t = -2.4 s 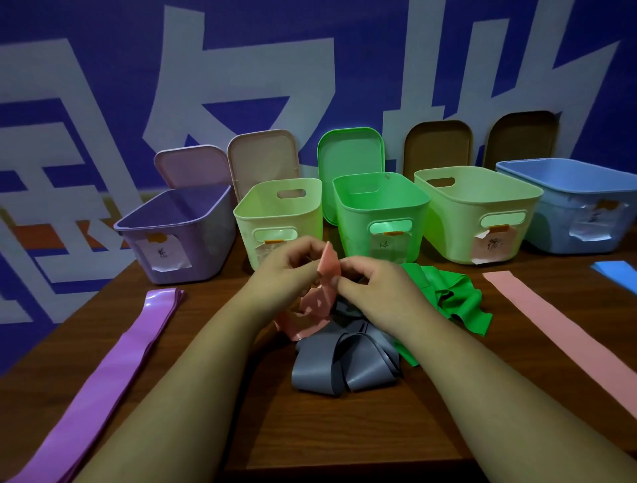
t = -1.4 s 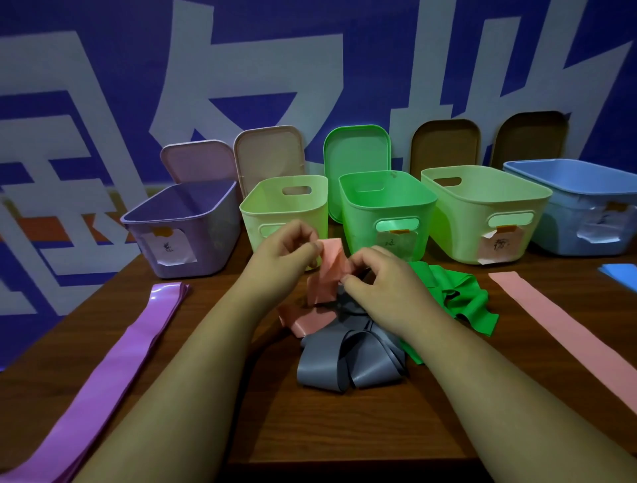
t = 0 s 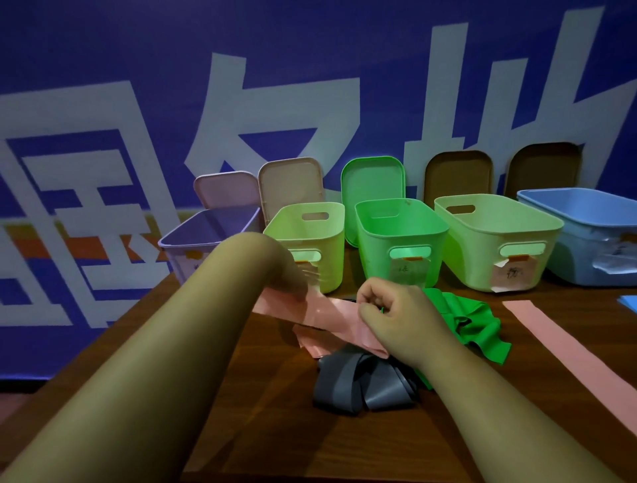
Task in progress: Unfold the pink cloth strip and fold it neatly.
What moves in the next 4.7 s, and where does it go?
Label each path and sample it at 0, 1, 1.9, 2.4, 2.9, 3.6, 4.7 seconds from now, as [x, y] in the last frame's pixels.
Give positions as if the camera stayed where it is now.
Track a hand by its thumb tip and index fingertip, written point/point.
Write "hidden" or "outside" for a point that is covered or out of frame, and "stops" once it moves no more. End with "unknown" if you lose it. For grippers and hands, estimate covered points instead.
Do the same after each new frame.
pink cloth strip: [333, 317] [359, 314] [364, 206] [408, 235] [525, 308] [587, 387] [596, 398]
left hand: [302, 294]/[287, 283] [327, 262]/[328, 265] [342, 60]/[350, 64] [383, 100]/[386, 105] [479, 201]/[479, 205] [512, 283]/[508, 282] [522, 310]/[519, 281]
right hand: [364, 307]/[363, 310] [358, 295]/[359, 295] [350, 260]/[355, 250] [432, 308]/[426, 312] [612, 386]/[603, 362] outside outside

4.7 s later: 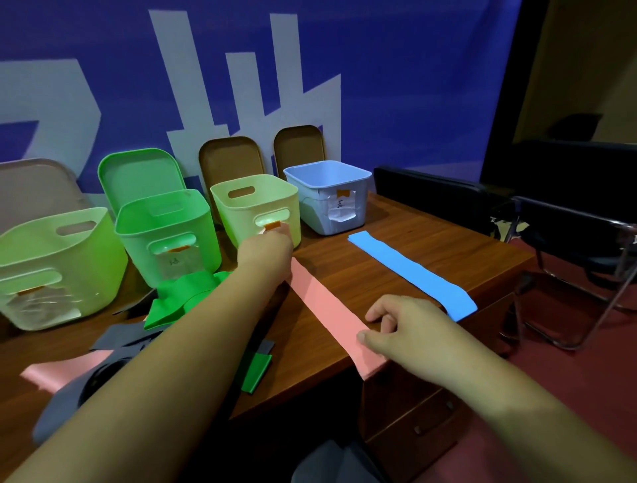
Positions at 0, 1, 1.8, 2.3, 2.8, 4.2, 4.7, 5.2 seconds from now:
pink cloth strip: [332, 315] [308, 301] stops
pink cloth strip: [65, 370] [83, 369] [9, 303] [90, 312] [92, 314] [78, 281] [107, 301] [104, 313]
left hand: [280, 267]/[276, 244] [91, 347]/[75, 328] outside [86, 269]/[99, 281] [80, 283]/[89, 293] [73, 257]/[66, 220] [29, 217]/[45, 217] [53, 254]/[60, 262]
right hand: [360, 331]/[367, 317] [114, 319]/[113, 329] [114, 327]/[116, 312] [114, 301]/[121, 311] [132, 292]/[135, 303] [115, 269]/[101, 281] [107, 280]/[94, 282] [94, 289]/[84, 271]

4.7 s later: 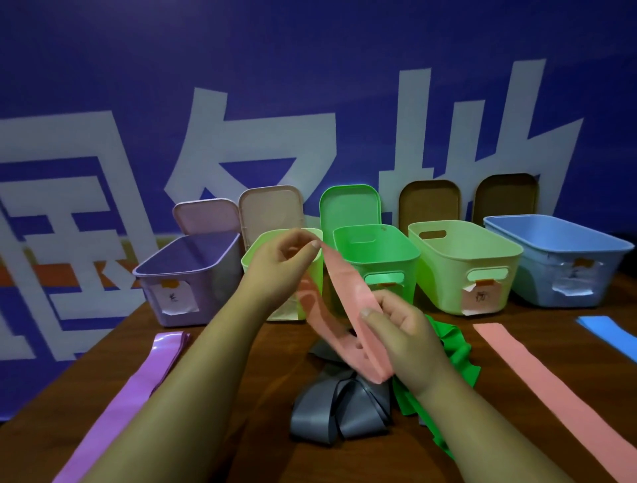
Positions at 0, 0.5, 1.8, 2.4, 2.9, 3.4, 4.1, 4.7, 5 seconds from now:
pink cloth strip: [363, 329] [354, 337] [349, 314] [345, 248] [357, 236] [334, 256] [431, 273] [604, 391] [603, 418]
left hand: [315, 239]/[323, 241] [319, 271]/[319, 278] [325, 244]/[333, 243] [332, 161]/[339, 162] [332, 140]/[341, 142] [310, 142]/[319, 145] [363, 165]/[369, 172] [493, 263]/[495, 267] [497, 299]/[495, 293]
right hand: [363, 308]/[352, 306] [353, 314]/[342, 293] [362, 306]/[358, 303] [347, 315]/[354, 295] [354, 313]/[356, 303] [343, 333]/[339, 330] [470, 346]/[454, 322] outside outside

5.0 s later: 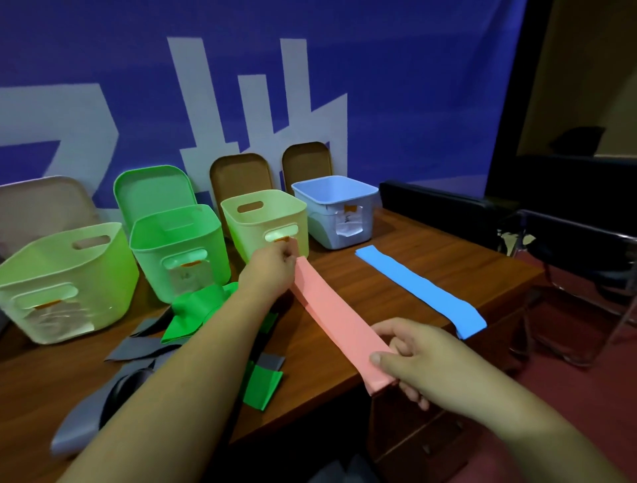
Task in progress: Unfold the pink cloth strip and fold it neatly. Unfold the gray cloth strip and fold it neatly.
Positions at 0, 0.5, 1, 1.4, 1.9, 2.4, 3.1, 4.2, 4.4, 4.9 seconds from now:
pink cloth strip: [339, 321] [340, 329] [340, 329] [340, 330] [341, 330] [299, 312] stops
gray cloth strip: hidden hidden hidden hidden hidden hidden [159, 330] [67, 300] [62, 298] [119, 296]
bunch of green cloth strips: [209, 314] [209, 314] [209, 314] [209, 314] [209, 314] [209, 314] [209, 314] [114, 335] [143, 336] [97, 356]
left hand: [292, 253]/[293, 249] [290, 265]/[291, 267] [290, 267]/[289, 270] [295, 270]/[287, 272] [289, 277]/[285, 271] [225, 269]/[224, 279] [142, 341]/[152, 332] outside/[12, 283] outside [92, 272]/[97, 278]
right hand: [376, 355]/[363, 333] [376, 357]/[365, 336] [375, 350]/[367, 334] [370, 358]/[368, 337] [370, 354]/[371, 332] [320, 309]/[324, 313] [139, 317]/[137, 319] [145, 287]/[163, 291] [188, 275]/[202, 267] [113, 313]/[113, 305]

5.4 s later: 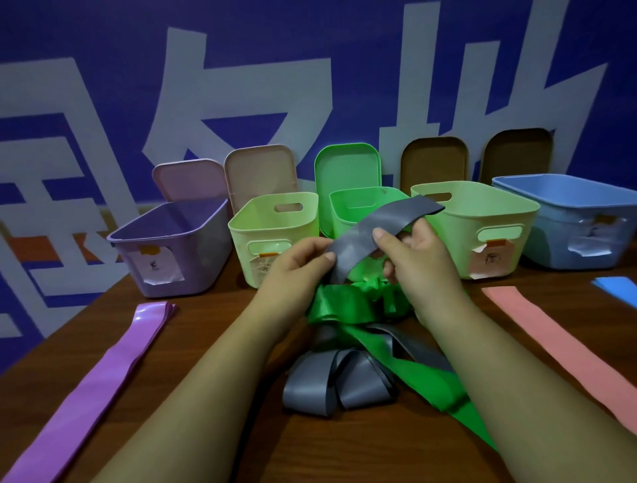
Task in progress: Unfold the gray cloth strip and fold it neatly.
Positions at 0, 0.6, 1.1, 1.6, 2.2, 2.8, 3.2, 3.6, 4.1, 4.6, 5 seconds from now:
gray cloth strip: [358, 242] [374, 248] [388, 254] [370, 240] [299, 291] [245, 349] [245, 367] [246, 373] [248, 394] stops
gray cloth strip: [413, 347] [413, 347] [413, 347] [413, 347] [413, 347] [413, 347] [413, 347] [413, 347] [413, 347] [328, 312] [326, 297]
bunch of green cloth strips: [383, 324] [379, 335] [398, 351] stops
left hand: [331, 259]/[341, 257] [334, 290]/[335, 287] [352, 278]/[353, 278] [349, 270]/[350, 278] [263, 321]/[269, 315] [229, 379]/[219, 371] [241, 394]/[227, 384] [244, 403]/[229, 385] [277, 315]/[278, 318] [318, 312]/[319, 297] [308, 284]/[315, 275]
right hand: [378, 231]/[384, 230] [416, 221]/[432, 199] [426, 216]/[421, 194] [415, 204]/[408, 200] [346, 219]/[348, 218] [282, 262]/[283, 265] [267, 285]/[277, 288] [270, 292]/[277, 292] [317, 284]/[315, 287] [332, 304]/[335, 305] [328, 286]/[342, 301]

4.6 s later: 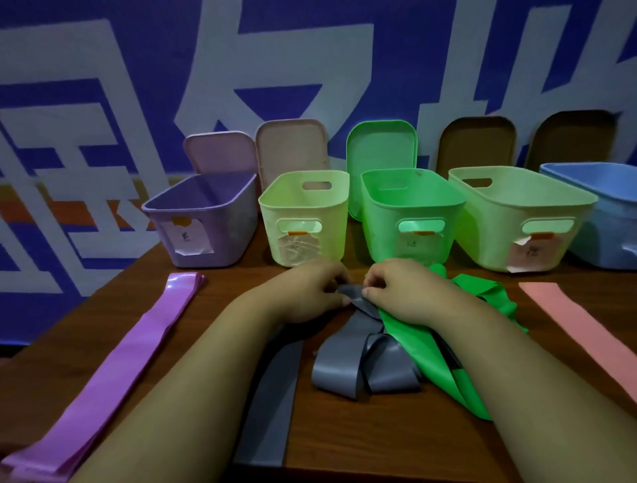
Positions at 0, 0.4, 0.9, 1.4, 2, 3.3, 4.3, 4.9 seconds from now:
gray cloth strip: [358, 299] [358, 285] [349, 256] [379, 236] [368, 272] [361, 273] [353, 283] [363, 264]
left hand: [348, 299]/[349, 283] [340, 270]/[348, 261] [280, 211]/[285, 198] [324, 236]/[319, 212] [350, 258]/[346, 242] [339, 234]/[346, 221] [359, 247]/[351, 238] [359, 269]/[355, 244]
right hand: [362, 291]/[365, 292] [361, 273]/[374, 289] [373, 286]/[395, 291] [386, 245]/[392, 229] [364, 262]/[371, 248] [357, 283]/[357, 255] [352, 277]/[354, 279] [367, 259]/[361, 261]

